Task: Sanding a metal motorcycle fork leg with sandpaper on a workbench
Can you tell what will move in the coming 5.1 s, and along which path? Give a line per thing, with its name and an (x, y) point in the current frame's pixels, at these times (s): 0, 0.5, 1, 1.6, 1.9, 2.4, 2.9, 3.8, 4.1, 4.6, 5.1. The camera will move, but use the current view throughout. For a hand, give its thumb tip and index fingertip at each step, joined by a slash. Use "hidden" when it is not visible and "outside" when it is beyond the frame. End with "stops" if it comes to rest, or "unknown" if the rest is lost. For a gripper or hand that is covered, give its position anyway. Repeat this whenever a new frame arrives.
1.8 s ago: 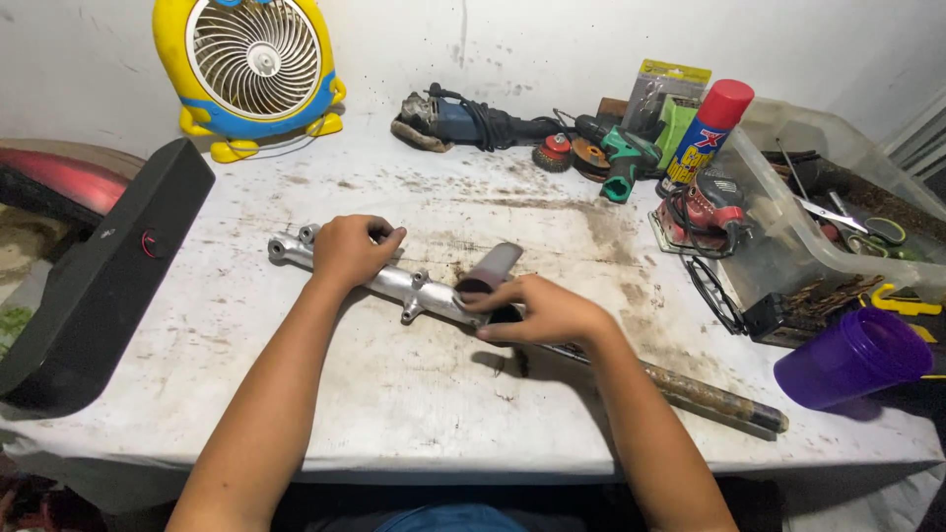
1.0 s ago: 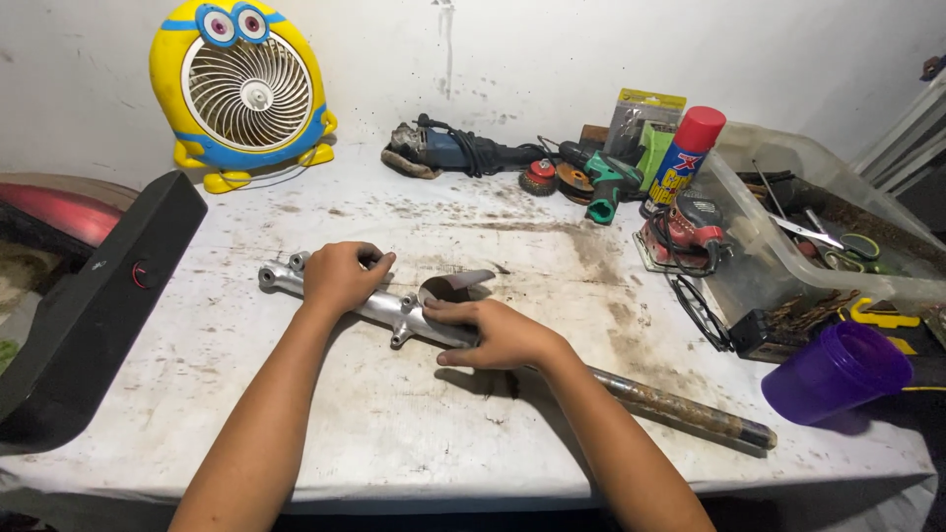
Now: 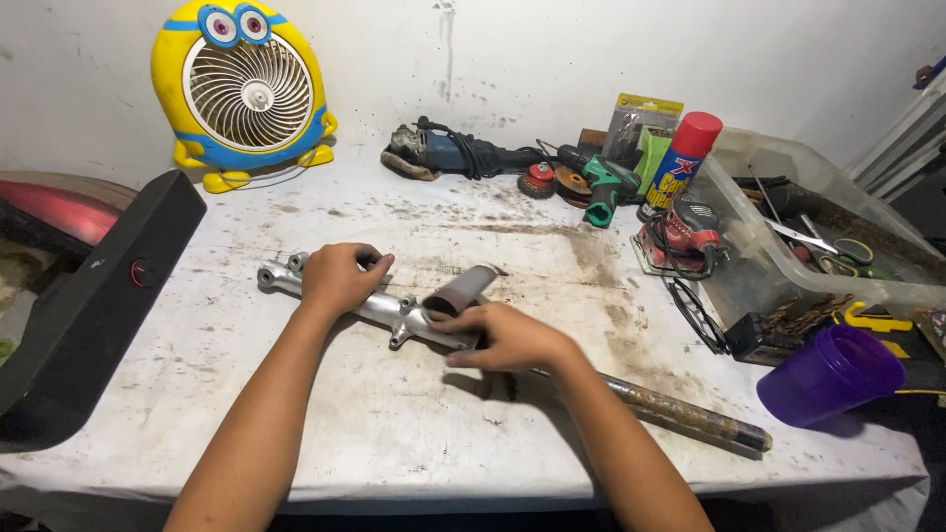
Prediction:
grey sandpaper sheet: (460, 291) (475, 296) (480, 298) (461, 295) (475, 300) (474, 299) (481, 299) (477, 299) (448, 293) (462, 295) (472, 294)
right hand: (449, 367)/(435, 332) (462, 363)/(446, 333) (471, 363)/(455, 336) (446, 362)/(430, 326) (472, 366)/(459, 340) (469, 367)/(456, 343) (477, 361)/(463, 341) (477, 365)/(456, 342) (430, 372)/(406, 321) (453, 367)/(434, 330) (465, 362)/(445, 328)

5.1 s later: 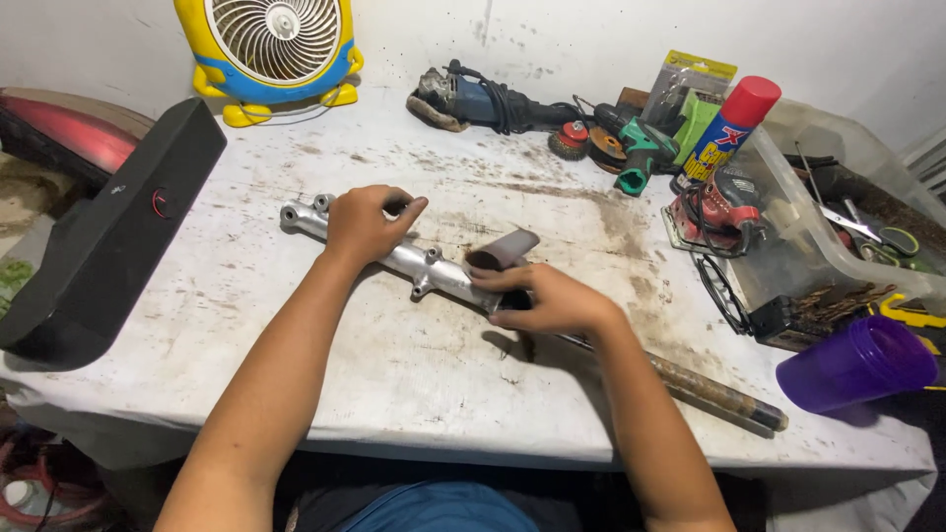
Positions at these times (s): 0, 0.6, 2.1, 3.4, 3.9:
grey sandpaper sheet: (503, 251) (518, 255) (491, 237) stops
metal motorcycle fork leg: (520, 312) (525, 311) (527, 293) stops
left hand: (423, 201)/(412, 206) (440, 226)/(429, 213) (443, 224)/(424, 236) (441, 220)/(425, 232) (439, 226)/(422, 227)
right hand: (490, 319)/(471, 284) (499, 316)/(484, 287) (471, 304)/(456, 272) (460, 307)/(446, 264) (465, 313)/(444, 257)

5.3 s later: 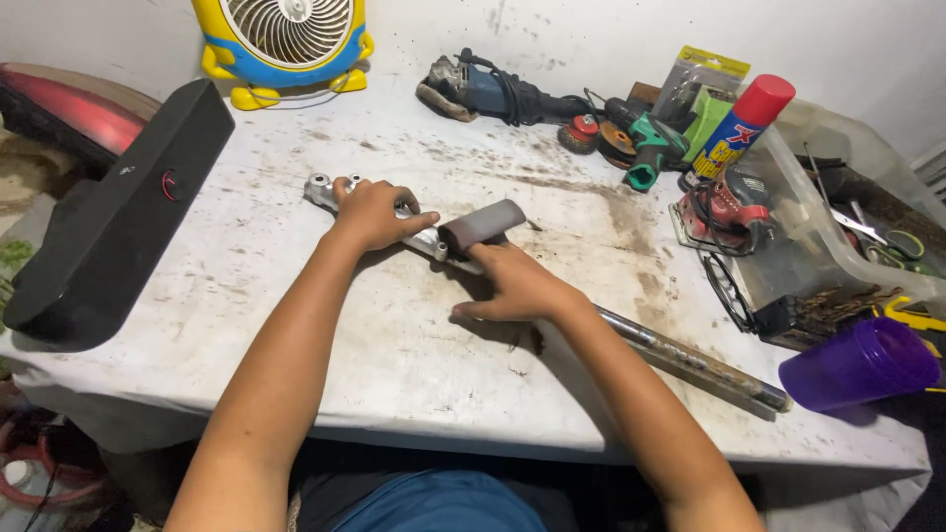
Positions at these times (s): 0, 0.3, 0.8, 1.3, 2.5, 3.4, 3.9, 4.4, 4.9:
grey sandpaper sheet: (482, 226) (477, 223) (473, 229) (480, 233) (507, 231) (515, 233) (500, 238) (475, 239) (479, 230)
left hand: (442, 218)/(415, 213) (441, 218)/(415, 215) (439, 218)/(416, 217) (443, 221)/(418, 219) (443, 216)/(418, 217) (442, 218)/(417, 215) (397, 201)/(404, 188) (392, 195)/(404, 186) (388, 193)/(402, 185)
right hand: (456, 318)/(471, 270) (446, 316)/(463, 271) (439, 312)/(457, 264) (451, 325)/(472, 275) (460, 317)/(480, 256) (475, 320)/(479, 238) (494, 294)/(477, 268) (471, 278)/(465, 275) (456, 261)/(448, 254)

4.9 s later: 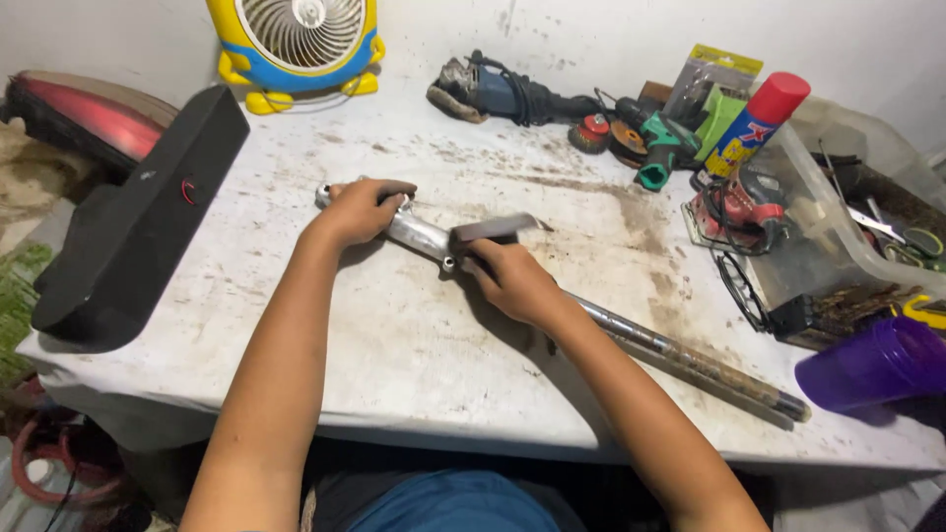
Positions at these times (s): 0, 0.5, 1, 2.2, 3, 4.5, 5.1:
grey sandpaper sheet: (492, 231) (408, 239) (400, 219) (443, 196) (400, 199) (375, 179) (398, 189)
left hand: (401, 194)/(415, 186) (386, 155)/(403, 176) (376, 144)/(400, 175) (471, 231)/(476, 227) (430, 223)/(441, 202) (412, 202)/(405, 172) (432, 215)/(434, 184)
right hand: (469, 262)/(462, 254) (412, 264)/(412, 265) (401, 242)/(396, 239) (427, 254)/(421, 240) (542, 221)/(534, 219) (537, 221)/(532, 219) (534, 225)/(531, 221)

